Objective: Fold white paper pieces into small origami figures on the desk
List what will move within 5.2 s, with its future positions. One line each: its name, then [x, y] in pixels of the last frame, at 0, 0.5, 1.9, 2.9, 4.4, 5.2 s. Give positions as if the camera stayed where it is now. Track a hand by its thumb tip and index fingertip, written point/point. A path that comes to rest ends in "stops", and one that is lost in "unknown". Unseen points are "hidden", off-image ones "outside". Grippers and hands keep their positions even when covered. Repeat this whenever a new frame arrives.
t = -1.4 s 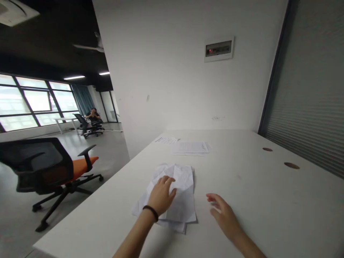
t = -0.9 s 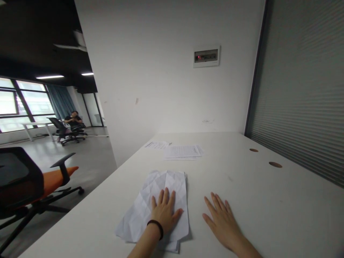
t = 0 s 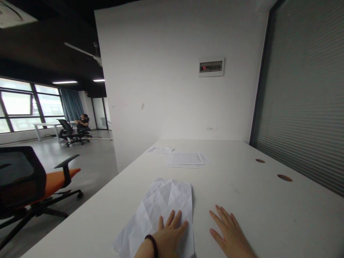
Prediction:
white paper sheet for origami: [160, 220] [160, 219] [217, 228] [209, 232] hidden [207, 238]
left hand: outside/[188, 222] [180, 216]/[187, 208] [174, 213]/[172, 198] [182, 221]/[183, 193] unknown
right hand: [210, 229]/[209, 212] [210, 228]/[210, 212] [218, 226]/[215, 208] [229, 220]/[227, 201] unknown

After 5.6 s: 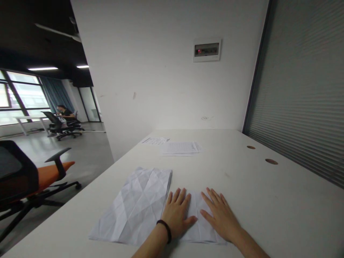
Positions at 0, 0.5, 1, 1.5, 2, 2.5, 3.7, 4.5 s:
white paper sheet for origami: [196, 217] [200, 216] [201, 211] [201, 211] [200, 212] [199, 213] [205, 215] [204, 214]
right hand: [201, 211]/[202, 193] [206, 206]/[206, 191] [214, 202]/[211, 186] [216, 200]/[212, 184] [214, 201]/[209, 191] [211, 206]/[207, 193] [215, 197]/[215, 182] [215, 198]/[215, 197]

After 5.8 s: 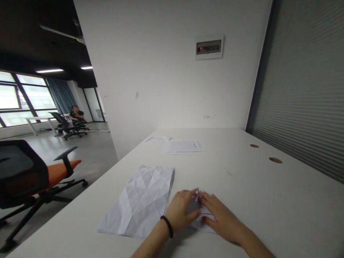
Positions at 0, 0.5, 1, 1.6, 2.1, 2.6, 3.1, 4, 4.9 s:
white paper sheet for origami: [199, 211] [199, 208] [200, 207] [199, 211] [198, 210] [207, 198] [203, 190] [202, 196] [201, 198]
left hand: [201, 214]/[199, 189] [207, 227]/[201, 197] [194, 215]/[198, 208] [184, 206]/[192, 193] [189, 211]/[191, 189] [203, 206]/[200, 191] [188, 189]/[185, 177] [190, 203]/[195, 199] [193, 211]/[196, 196]
right hand: [203, 219]/[198, 197] [204, 214]/[199, 197] [209, 215]/[204, 201] [210, 205]/[207, 196] [212, 196]/[216, 180] [206, 195]/[205, 193] [219, 199]/[206, 190] [214, 200]/[208, 199] [207, 209]/[205, 199]

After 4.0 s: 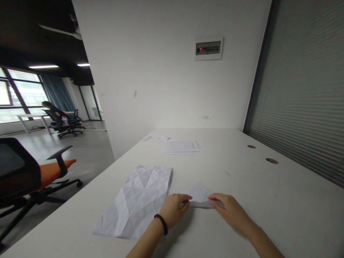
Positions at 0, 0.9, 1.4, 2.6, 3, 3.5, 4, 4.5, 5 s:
white paper sheet for origami: [200, 196] [199, 199] [199, 201] [199, 201] [200, 207] [198, 204] [200, 206] [199, 204] [199, 194]
left hand: [188, 203]/[193, 200] [191, 212]/[194, 196] [191, 199]/[196, 194] [187, 201]/[195, 192] [192, 210]/[198, 202] [201, 216]/[198, 204] [200, 222]/[195, 193] [193, 202]/[189, 180] [194, 200]/[198, 189]
right hand: [212, 200]/[206, 200] [205, 209]/[203, 199] [208, 204]/[203, 200] [210, 204]/[201, 192] [213, 216]/[197, 200] [205, 216]/[199, 213] [205, 210]/[201, 191] [197, 219]/[194, 201] [208, 210]/[195, 201]

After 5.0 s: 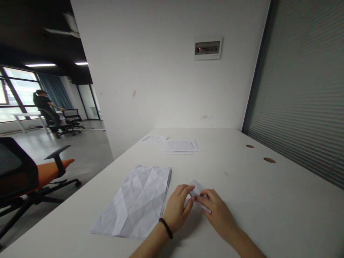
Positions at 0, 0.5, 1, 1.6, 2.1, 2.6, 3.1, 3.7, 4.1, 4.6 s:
white paper sheet for origami: [197, 193] [196, 200] [197, 205] [198, 205] [198, 205] [198, 213] [199, 218] [198, 186] [202, 199] [196, 204]
left hand: [193, 199]/[196, 188] [187, 206]/[198, 203] [190, 210]/[195, 204] [193, 203]/[197, 201] [193, 213]/[199, 204] [188, 199]/[188, 206] [189, 206]/[192, 191] [189, 190]/[186, 191] [184, 203]/[190, 184] [192, 219]/[194, 207]
right hand: [206, 209]/[194, 200] [209, 214]/[196, 194] [203, 217]/[190, 195] [199, 208]/[195, 200] [204, 216]/[199, 203] [204, 199]/[205, 206] [201, 211]/[194, 199] [201, 196]/[199, 190] [212, 198]/[207, 193] [209, 215]/[199, 210]

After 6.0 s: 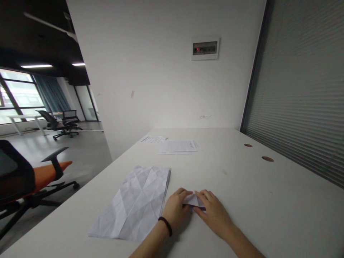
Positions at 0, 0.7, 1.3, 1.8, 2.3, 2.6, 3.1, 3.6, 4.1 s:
white paper sheet for origami: [194, 200] [195, 208] [195, 205] [195, 208] [196, 208] [196, 210] [204, 197] [196, 201] [196, 201]
left hand: [185, 205]/[194, 195] [187, 209]/[195, 201] [191, 213]/[193, 213] [189, 198]/[188, 209] [188, 207]/[193, 197] [190, 198]/[191, 202] [193, 199]/[193, 188] [190, 211]/[194, 211] [190, 203]/[190, 211]
right hand: [196, 207]/[193, 193] [206, 212]/[195, 202] [200, 215]/[197, 214] [198, 199]/[196, 204] [198, 205]/[195, 198] [198, 204]/[195, 198] [204, 198]/[201, 197] [205, 212]/[193, 209] [200, 200]/[196, 194]

